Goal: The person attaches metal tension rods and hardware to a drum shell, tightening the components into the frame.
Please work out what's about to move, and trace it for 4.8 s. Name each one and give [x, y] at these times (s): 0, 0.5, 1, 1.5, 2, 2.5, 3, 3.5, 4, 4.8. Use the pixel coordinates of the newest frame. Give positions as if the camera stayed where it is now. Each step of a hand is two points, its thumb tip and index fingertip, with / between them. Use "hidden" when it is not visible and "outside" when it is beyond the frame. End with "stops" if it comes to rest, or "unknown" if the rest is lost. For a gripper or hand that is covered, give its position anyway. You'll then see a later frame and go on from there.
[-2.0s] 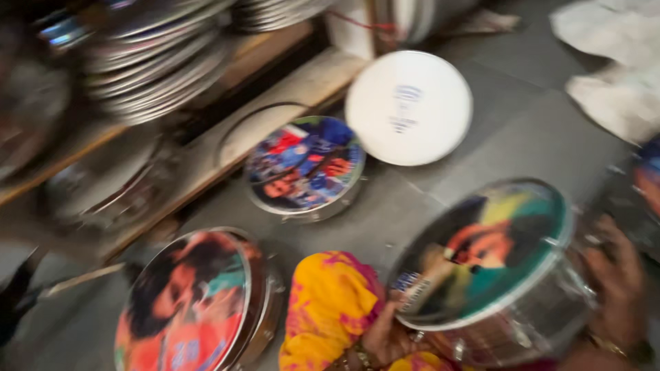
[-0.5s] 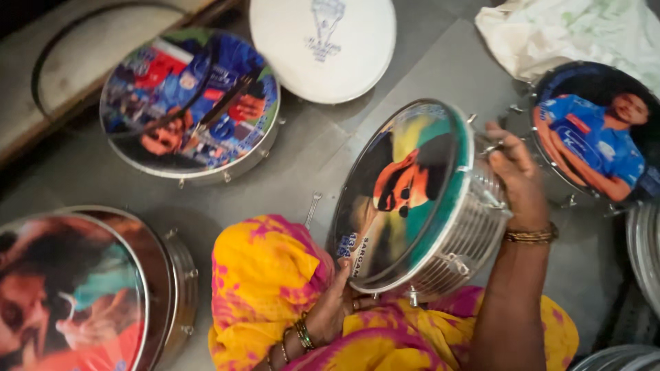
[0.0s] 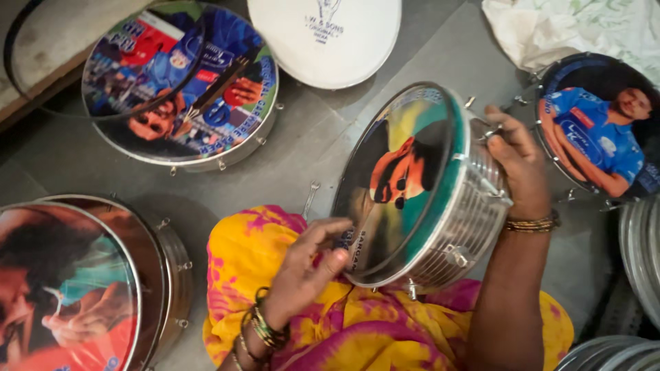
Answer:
steel drum with green sunglasses-portrait head: [421, 188] [423, 189] [430, 192] [437, 200] [431, 191] [442, 188] [421, 179] [412, 178] [447, 178] [457, 190]
left hand: [345, 255]/[348, 229] [442, 239]/[413, 168] [433, 226]/[421, 168] [426, 221]/[415, 169] [426, 212]/[410, 164] [437, 203]/[421, 136] [472, 228]/[477, 177] [456, 222]/[451, 164] [452, 201]/[441, 145] [447, 205]/[444, 150]
right hand: [493, 138]/[491, 118] [478, 133]/[474, 113] [472, 134]/[468, 114] [482, 188]/[478, 158] [452, 180]/[455, 167] [460, 172]/[465, 160] [496, 202]/[494, 197] [534, 186]/[521, 174] [504, 198]/[512, 184] [503, 186]/[499, 179]

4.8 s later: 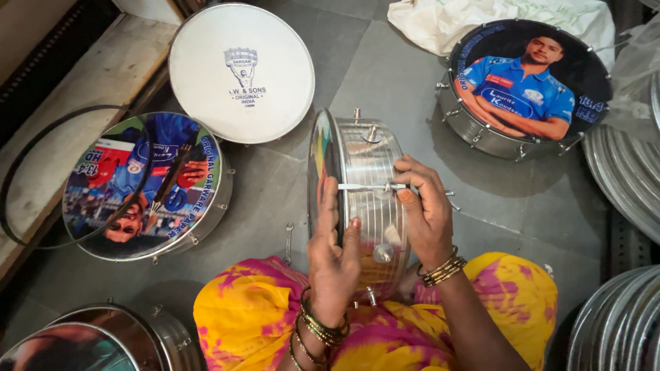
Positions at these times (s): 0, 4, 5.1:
steel drum with green sunglasses-portrait head: [361, 206] [355, 188] [350, 180]
left hand: [355, 223]/[328, 180] [321, 132]/[327, 133] [311, 137]/[300, 134]
right hand: [401, 187]/[400, 181] [414, 153]/[418, 142] [429, 198]/[427, 197]

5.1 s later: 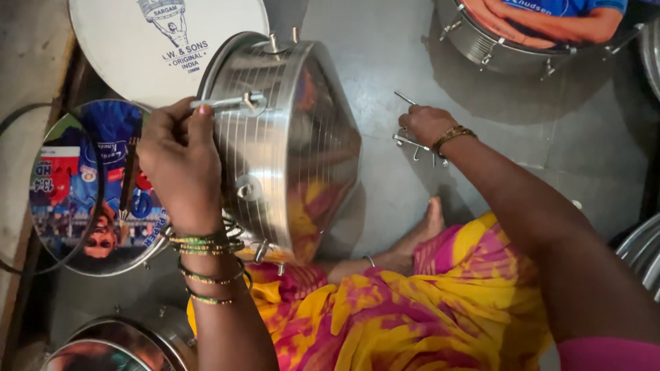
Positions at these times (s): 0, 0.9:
steel drum with green sunglasses-portrait head: [276, 149] [273, 170]
metal tension rod with hook: [222, 102] [234, 118]
left hand: [203, 109]/[191, 107] [207, 125]/[193, 121]
right hand: [410, 130]/[408, 129] [307, 122]/[299, 104]

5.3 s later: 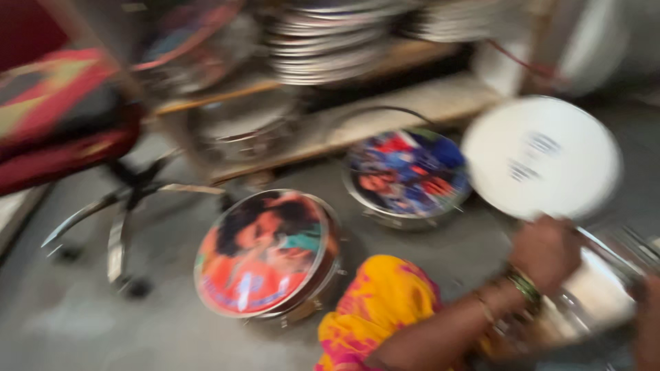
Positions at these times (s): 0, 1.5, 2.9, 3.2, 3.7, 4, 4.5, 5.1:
steel drum with green sunglasses-portrait head: [583, 289] [599, 297] [552, 276] [570, 302] [576, 299] [582, 300] stops
metal tension rod with hook: [606, 250] [606, 265] [567, 236] [591, 262] [595, 263] [600, 263] stops
left hand: [586, 247]/[572, 243] [581, 251]/[575, 237] [546, 230]/[538, 224] [570, 259]/[556, 244] [577, 260]/[567, 244] [578, 261]/[573, 237] [575, 257]/[574, 229] [582, 260]/[567, 225]

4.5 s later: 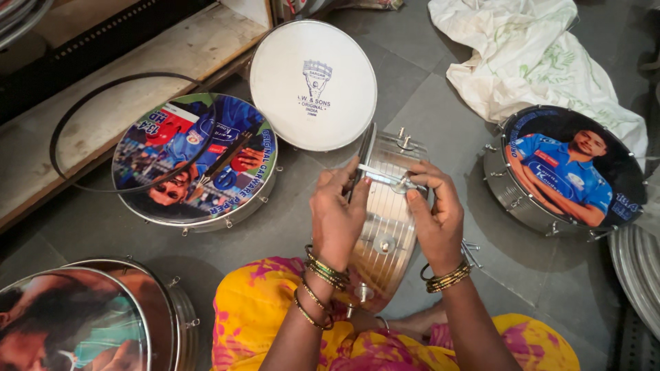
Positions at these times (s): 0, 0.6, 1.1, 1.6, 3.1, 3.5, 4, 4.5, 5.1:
steel drum with green sunglasses-portrait head: [384, 218] [386, 219] [389, 219] [391, 220] [398, 220] stops
metal tension rod with hook: [384, 176] [384, 176] [387, 180] [385, 180] [394, 180] [396, 181] stops
left hand: [366, 183]/[356, 156] [372, 184]/[350, 153] [367, 182]/[363, 158] [367, 184]/[364, 159] [377, 185]/[371, 161] [379, 186]/[372, 161] stops
right hand: [411, 192]/[413, 181] [412, 193]/[414, 182] [417, 194]/[417, 185] [440, 191]/[426, 178] [442, 195]/[427, 184] [425, 192]/[429, 186] [425, 195]/[432, 185] [422, 194]/[428, 186] [429, 193]/[429, 185]

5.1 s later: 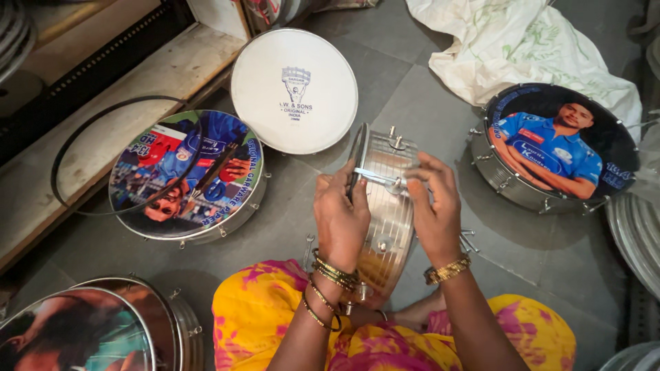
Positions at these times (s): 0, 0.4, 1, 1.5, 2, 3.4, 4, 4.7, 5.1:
steel drum with green sunglasses-portrait head: [382, 216] [382, 218] [384, 218] [388, 219] [387, 218] [409, 218] [416, 218] [401, 208] [399, 202]
metal tension rod with hook: [378, 178] [380, 180] [383, 180] [387, 179] [386, 179] [468, 177] [479, 186] [411, 130] [377, 122]
left hand: [361, 183]/[353, 158] [363, 185]/[353, 161] [368, 187]/[357, 164] [372, 183]/[361, 168] [370, 185]/[366, 171] [318, 214]/[313, 214] [334, 248]/[336, 251] [352, 272]/[355, 276] [355, 266]/[361, 265]
right hand: [409, 184]/[408, 177] [413, 181]/[410, 178] [408, 191]/[411, 180] [422, 180]/[416, 177] [411, 188]/[413, 181] [482, 192]/[480, 183] [496, 200]/[493, 192] [417, 145]/[424, 134] [391, 126]/[396, 126]

